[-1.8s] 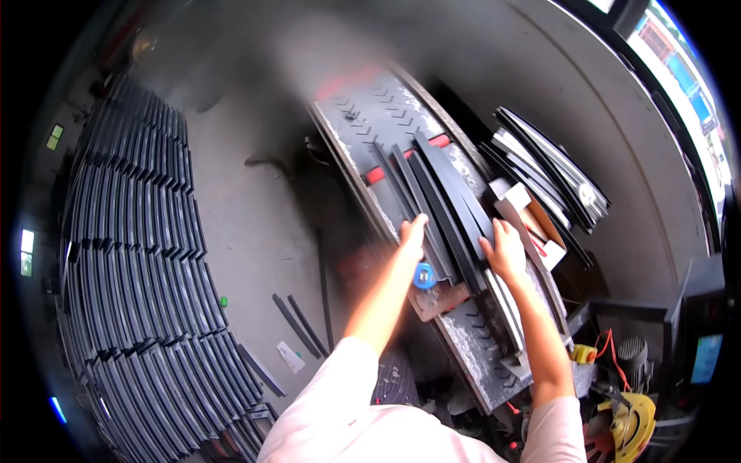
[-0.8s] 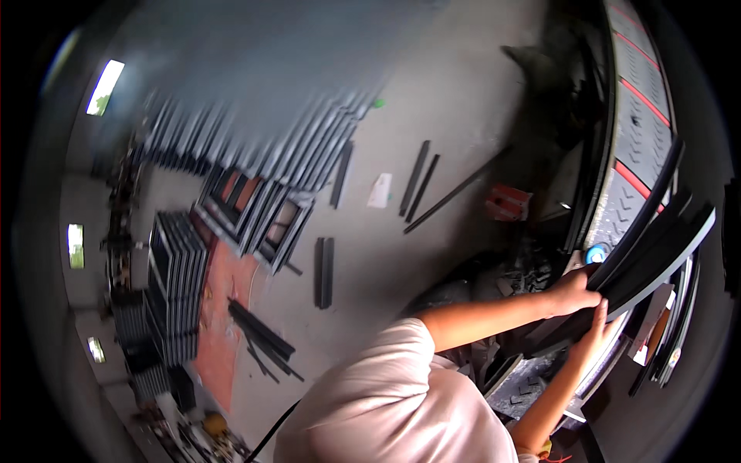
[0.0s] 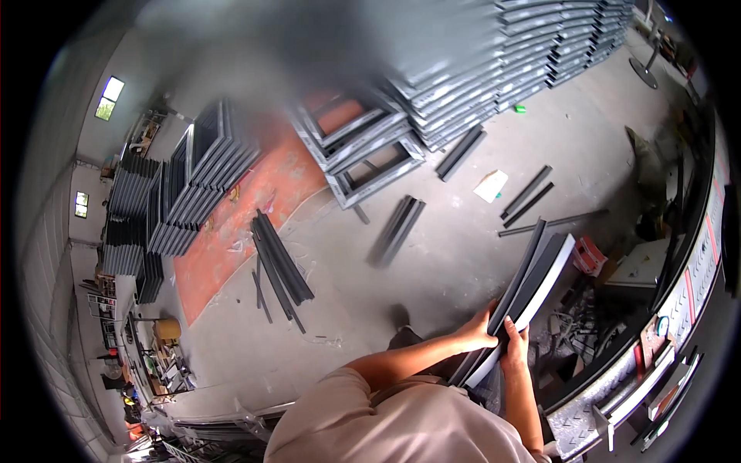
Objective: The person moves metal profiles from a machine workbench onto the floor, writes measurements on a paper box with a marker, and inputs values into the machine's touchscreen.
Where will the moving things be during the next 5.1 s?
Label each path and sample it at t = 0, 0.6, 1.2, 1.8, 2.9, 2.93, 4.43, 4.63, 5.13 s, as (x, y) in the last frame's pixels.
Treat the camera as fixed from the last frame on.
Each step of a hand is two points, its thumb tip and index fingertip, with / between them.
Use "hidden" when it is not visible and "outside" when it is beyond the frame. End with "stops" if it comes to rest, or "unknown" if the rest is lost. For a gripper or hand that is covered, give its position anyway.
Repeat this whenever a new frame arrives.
bundle of dark metal profiles: (518, 303) (401, 242) (413, 225) (413, 231) (406, 230) (406, 230) hidden hidden hidden
left hand: (496, 339)/(503, 301) (414, 278)/(403, 237) (406, 260)/(404, 246) (402, 261)/(401, 254) (337, 266)/(331, 252) (336, 264)/(330, 251) (499, 329)/(503, 321) (524, 332)/(524, 324) (535, 354)/(534, 348)
right hand: (507, 320)/(516, 311) (405, 249)/(418, 250) (407, 242)/(419, 243) (404, 259)/(420, 255) (359, 304)/(385, 303) (360, 302)/(385, 303) (406, 341)/(403, 337) (431, 353)/(427, 347) (432, 356)/(432, 351)

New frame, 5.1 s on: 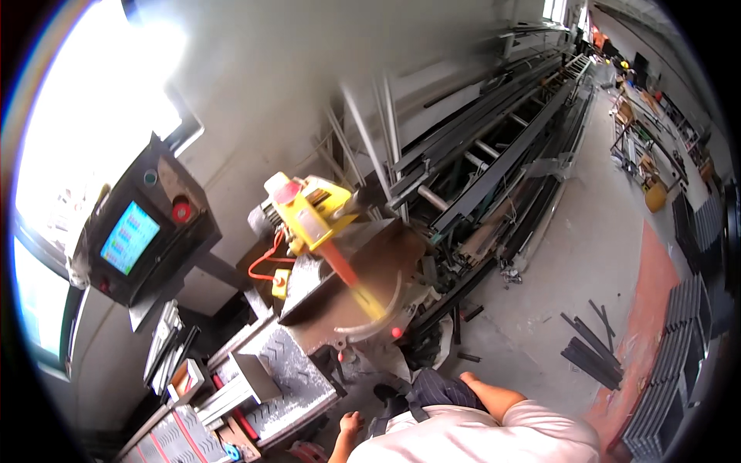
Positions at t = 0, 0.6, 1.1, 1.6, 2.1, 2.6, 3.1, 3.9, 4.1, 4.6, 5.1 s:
black marker with red ends: hidden hidden hidden (187, 387) (187, 387) (187, 387) (196, 381) (167, 376) (207, 373) (257, 366) (269, 353)
left hand: (357, 411)/(358, 412) (362, 388)/(362, 391) (292, 363)/(290, 359) (254, 348)/(235, 348) (241, 349)/(237, 344) (240, 387)/(233, 386) (187, 382)/(189, 381) (171, 383)/(171, 385) (206, 379)/(201, 375) (214, 391)/(195, 381) (192, 384)/(190, 381)
right hand: (455, 379)/(455, 379) (447, 357)/(451, 359) (448, 354)/(452, 353) (375, 377)/(373, 378) (385, 364)/(387, 363) (366, 373)/(369, 374) (311, 401)/(313, 397) (268, 397)/(270, 391) (224, 377)/(226, 372) (244, 361)/(247, 370) (253, 353)/(257, 354)

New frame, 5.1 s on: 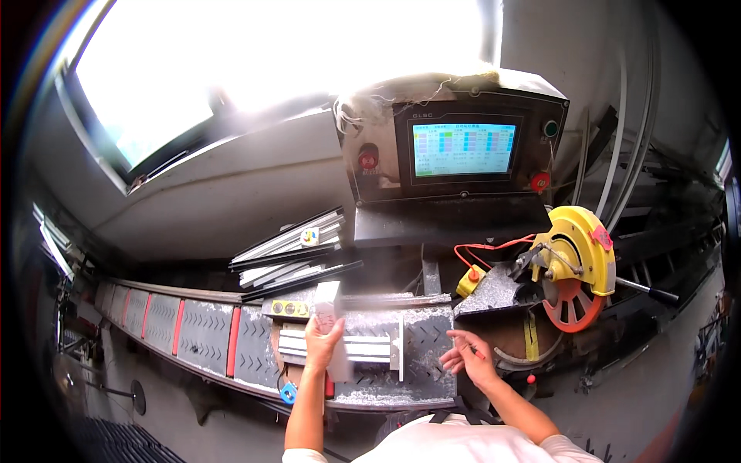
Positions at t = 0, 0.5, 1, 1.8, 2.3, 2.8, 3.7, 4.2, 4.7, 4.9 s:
white paper box: (330, 324) (493, 375) (503, 366) (498, 363) (502, 364) (484, 353) (446, 366) (472, 361) (518, 366) (515, 370)
black marker with red ends: (468, 345) (518, 355) (575, 339) (643, 417) (654, 402) (596, 388) hidden hidden (554, 335) (549, 342)
left hand: (344, 321)/(337, 314) (470, 353)/(475, 344) (485, 343)/(481, 328) (480, 341)/(484, 325) (484, 343)/(490, 328) (464, 332)/(470, 318) (416, 348)/(420, 331) (448, 339)/(454, 323) (499, 338)/(507, 324) (496, 344)/(505, 331)
right hand: (458, 337)/(447, 336) (499, 363)/(499, 339) (583, 331)/(569, 330) (651, 413)/(644, 422) (661, 387)/(663, 386) (622, 453)/outside (443, 384)/(441, 383) (494, 361)/(490, 347) (535, 327)/(541, 315) (525, 334)/(530, 327)

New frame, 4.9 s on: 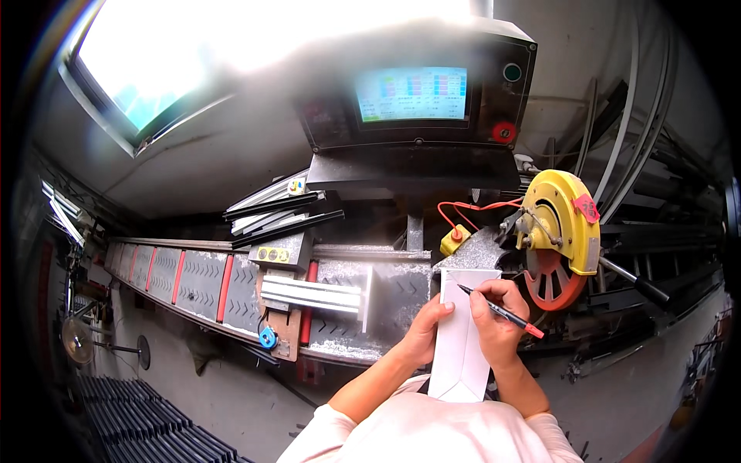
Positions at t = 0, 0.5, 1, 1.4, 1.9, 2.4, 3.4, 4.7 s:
black marker with red ends: (501, 311) (507, 319) (509, 314) (505, 316) (507, 312) (507, 317) (504, 320) (507, 328)
left hand: (447, 304)/(465, 293) (450, 308)/(468, 297) (451, 312)/(470, 296) (446, 312)/(464, 296) (442, 311)/(463, 294) (438, 312)/(462, 293) (432, 316)/(458, 298) (432, 311)/(458, 292)
right hand: (473, 296)/(480, 290) (477, 300)/(492, 298) (480, 296)/(494, 298) (479, 295)/(492, 298) (479, 293)/(491, 297) (485, 290)/(489, 286) (475, 295)/(490, 301) (480, 306)/(493, 300)

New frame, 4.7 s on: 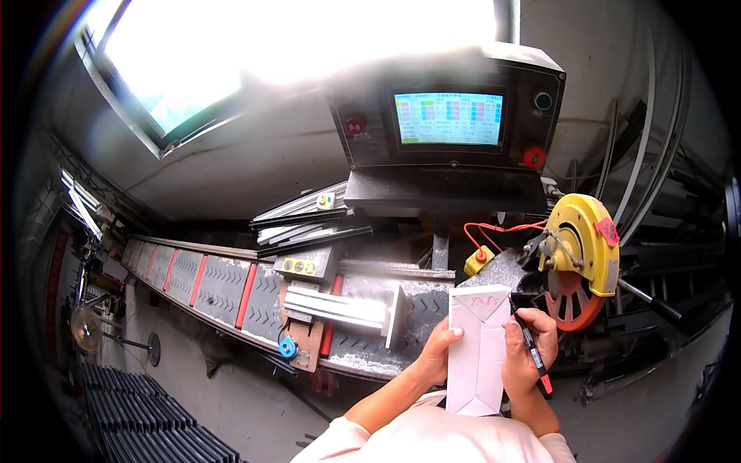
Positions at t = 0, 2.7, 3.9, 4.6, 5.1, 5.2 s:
white paper box: (477, 350) (458, 333) (390, 399) (410, 421) (430, 371) (431, 360)
black marker with red ends: (531, 346) hidden outside outside (536, 446) (522, 431)
left hand: (460, 329)/(484, 311) (437, 312)/(460, 293) (353, 395)/(373, 359) (375, 411)/(399, 384) (410, 352)/(432, 327) (416, 338)/(437, 316)
right hand: (507, 325)/(520, 319) outside/(634, 462) outside outside (542, 425)/(546, 414) (528, 408)/(534, 396)

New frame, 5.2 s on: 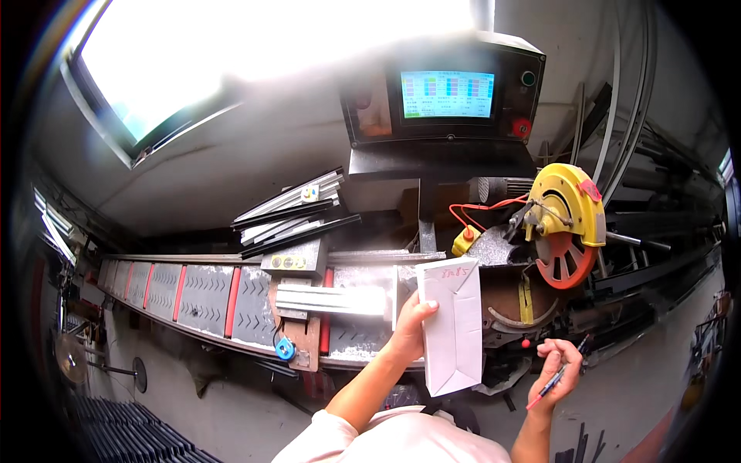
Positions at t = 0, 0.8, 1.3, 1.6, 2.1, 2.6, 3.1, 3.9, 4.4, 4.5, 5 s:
white paper box: (450, 326) (493, 309) (477, 309) (472, 308) (472, 306) (470, 309) (468, 307) (454, 303) (447, 298) (439, 292) (444, 296)
black marker with red ends: (555, 377) (518, 317) (498, 318) (497, 319) (500, 317) (500, 322) (501, 322) (487, 318) stops
left hand: (435, 304)/(446, 284) (456, 273)/(494, 274) (442, 273)/(483, 275) (441, 271)/(482, 273) (436, 271)/(478, 268) (434, 273)/(474, 270) (431, 271)/(473, 269) (420, 263)/(457, 261) (411, 258)/(449, 255) stops
right hand: (555, 353)/(557, 342) (491, 297)/(501, 288) (472, 298)/(486, 297) (470, 296)/(485, 297) (473, 296)/(488, 296) (476, 297)/(490, 298) (474, 297)/(489, 299) (455, 309)/(458, 298) stops

